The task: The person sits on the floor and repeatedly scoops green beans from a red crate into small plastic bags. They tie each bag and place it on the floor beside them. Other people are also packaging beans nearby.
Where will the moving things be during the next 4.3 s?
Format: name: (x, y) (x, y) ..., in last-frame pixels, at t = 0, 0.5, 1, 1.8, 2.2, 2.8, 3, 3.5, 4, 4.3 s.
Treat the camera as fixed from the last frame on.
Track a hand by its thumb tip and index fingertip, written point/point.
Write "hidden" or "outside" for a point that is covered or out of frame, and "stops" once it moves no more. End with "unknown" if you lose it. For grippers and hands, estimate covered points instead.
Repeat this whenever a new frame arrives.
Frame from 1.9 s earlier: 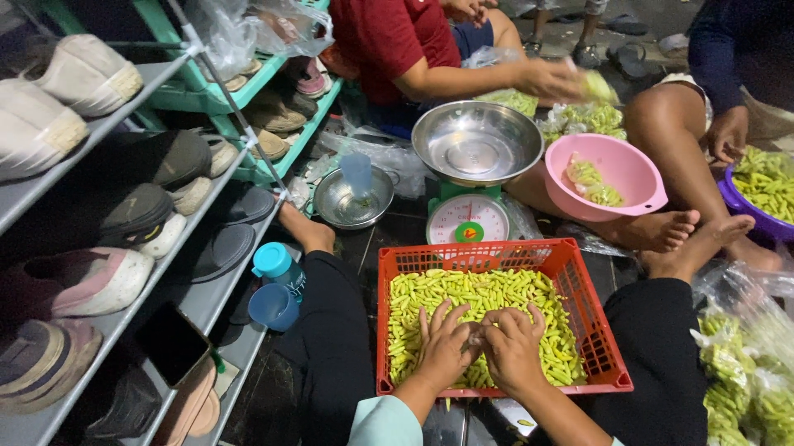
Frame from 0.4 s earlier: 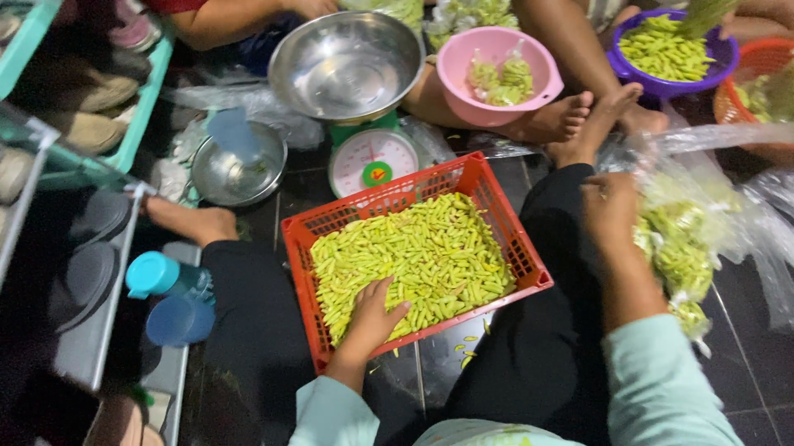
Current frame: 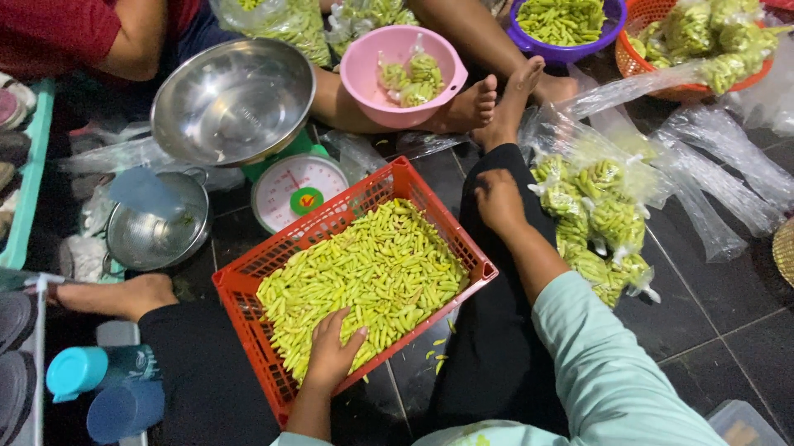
small clear plastic bag for beans: (602, 155) (615, 156) (371, 190) (345, 256) (359, 249) (348, 296) (346, 291) (325, 290) (336, 289) (336, 295)
left hand: (363, 331)/(349, 309) (363, 328)/(350, 309) (317, 308)/(318, 285) (343, 309)/(342, 311) (345, 307)/(344, 296) (330, 304)/(338, 297) (361, 315)/(355, 296) (367, 302)/(358, 297) (357, 303)/(345, 288) (338, 303)/(336, 294)
right hand: (479, 191)/(478, 177) (548, 163)/(572, 166) (403, 222)/(377, 216) (345, 339)/(353, 333) (362, 300)/(358, 292) (369, 302)/(361, 304) (369, 291)/(371, 288) (368, 283)/(361, 283) (364, 282)/(360, 282) (355, 300)/(353, 300)

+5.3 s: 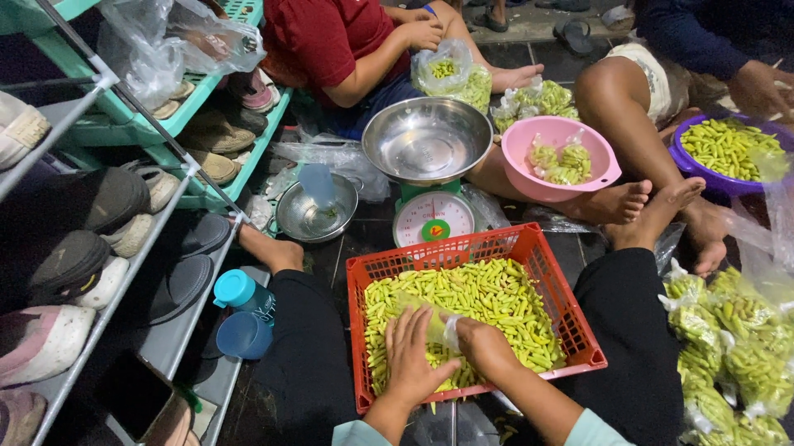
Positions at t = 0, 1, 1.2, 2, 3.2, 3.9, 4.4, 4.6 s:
small clear plastic bag for beans: (434, 325) (423, 330) (421, 317) (418, 314) (415, 324) (419, 320) stops
left hand: (457, 362)/(431, 309) (431, 337)/(404, 300) (429, 333)/(398, 300) (437, 326)/(397, 291) (436, 327)/(383, 294) (442, 328)/(392, 292) (442, 328)/(386, 291) (438, 325)/(386, 289)
right hand: (465, 346)/(444, 321) (424, 333)/(426, 306) (421, 337)/(430, 317) (459, 329)/(446, 309) (446, 386)/(449, 333) (454, 311)/(446, 298) (412, 310)/(401, 308) (423, 287)/(411, 284)

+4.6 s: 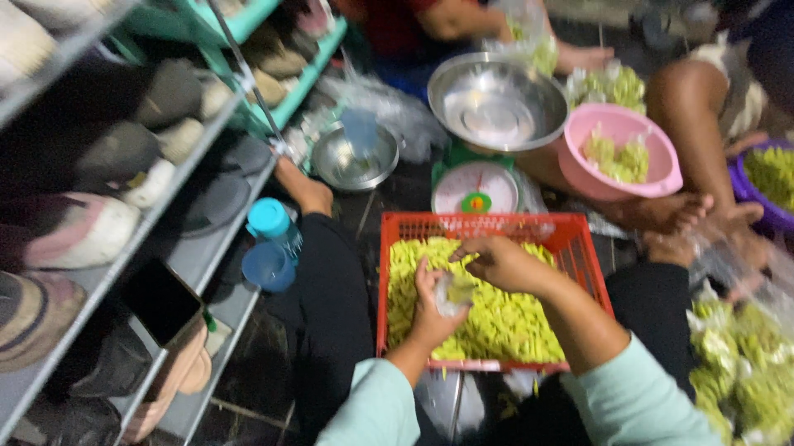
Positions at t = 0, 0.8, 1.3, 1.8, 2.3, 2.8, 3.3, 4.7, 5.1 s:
small clear plastic bag for beans: (453, 294) (457, 299) (463, 302) (462, 300) (458, 297) (455, 290) (456, 291) (481, 224) (523, 96)
left hand: (468, 304)/(423, 258) (475, 308)/(429, 264) (482, 315)/(440, 265) (479, 312)/(442, 261) (473, 305)/(429, 260) (478, 305)/(427, 256) (477, 307)/(431, 256) (481, 302)/(430, 252) (482, 305)/(445, 253)
right hand: (467, 264)/(454, 259) (460, 347)/(475, 316) (482, 351)/(476, 335) (473, 288)/(462, 277) (494, 277)/(486, 271) (452, 349)/(461, 311) (474, 350)/(465, 331) (500, 188)/(496, 188) (553, 85)/(548, 84)

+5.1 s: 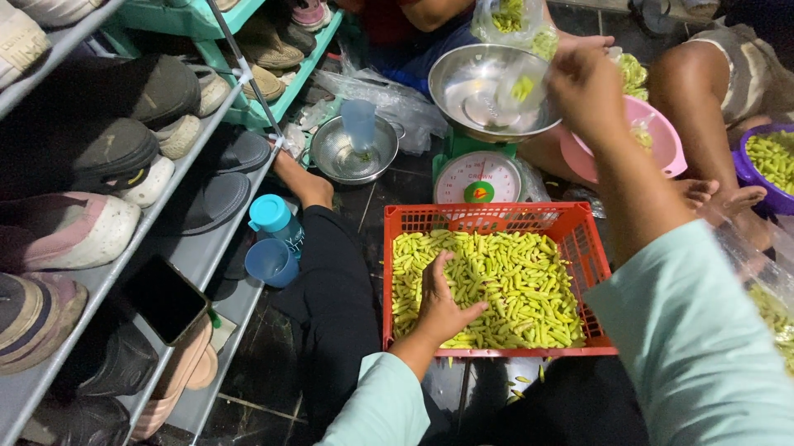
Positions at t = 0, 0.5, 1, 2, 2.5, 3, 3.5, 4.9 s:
small clear plastic bag for beans: (521, 87) (501, 121) (501, 121) (501, 121) (501, 121) (504, 133) (496, 210) (469, 372)
steel weighing bowl: (495, 92) (495, 92) (495, 92) (495, 92) (495, 92) (495, 92) (489, 137) (451, 126)
left hand: (484, 304)/(444, 253) (474, 332)/(467, 302) (471, 331)/(463, 305) (471, 331)/(464, 305) (473, 330)/(465, 305) (468, 284)/(444, 251) (507, 226)/(485, 168) (484, 405)/(490, 394)
right hand: (553, 75)/(547, 74) (466, 297)/(471, 288) (470, 299)/(473, 288) (473, 299)/(473, 287) (492, 170)/(534, 123) (526, 164)/(541, 156) (534, 210)/(541, 205) (484, 211)/(465, 202)

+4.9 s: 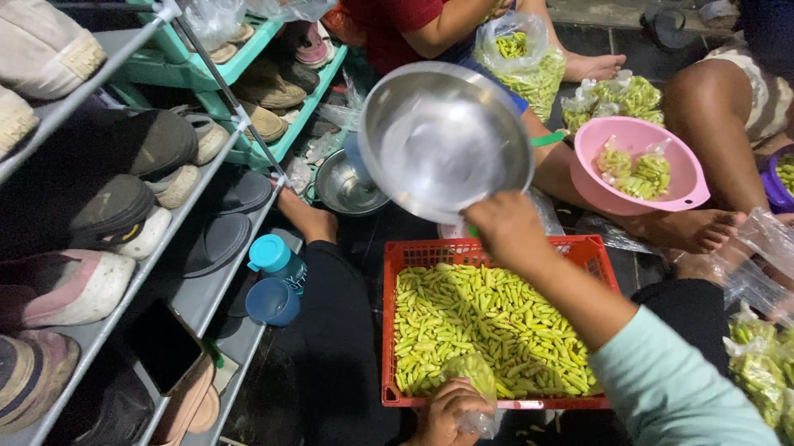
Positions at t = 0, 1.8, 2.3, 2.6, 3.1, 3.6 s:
small clear plastic bag for beans: (471, 387) hidden hidden hidden (444, 368) (446, 356)
steel weighing bowl: (445, 141) (486, 114) stops
long empty clear plastic bag: (757, 260) (757, 260) outside (783, 366) outside outside
right hand: (481, 223)/(461, 214) (750, 289)/(764, 280) (776, 286)/outside (765, 405)/(777, 424) (666, 399)/(676, 380) (500, 406)/(505, 378)

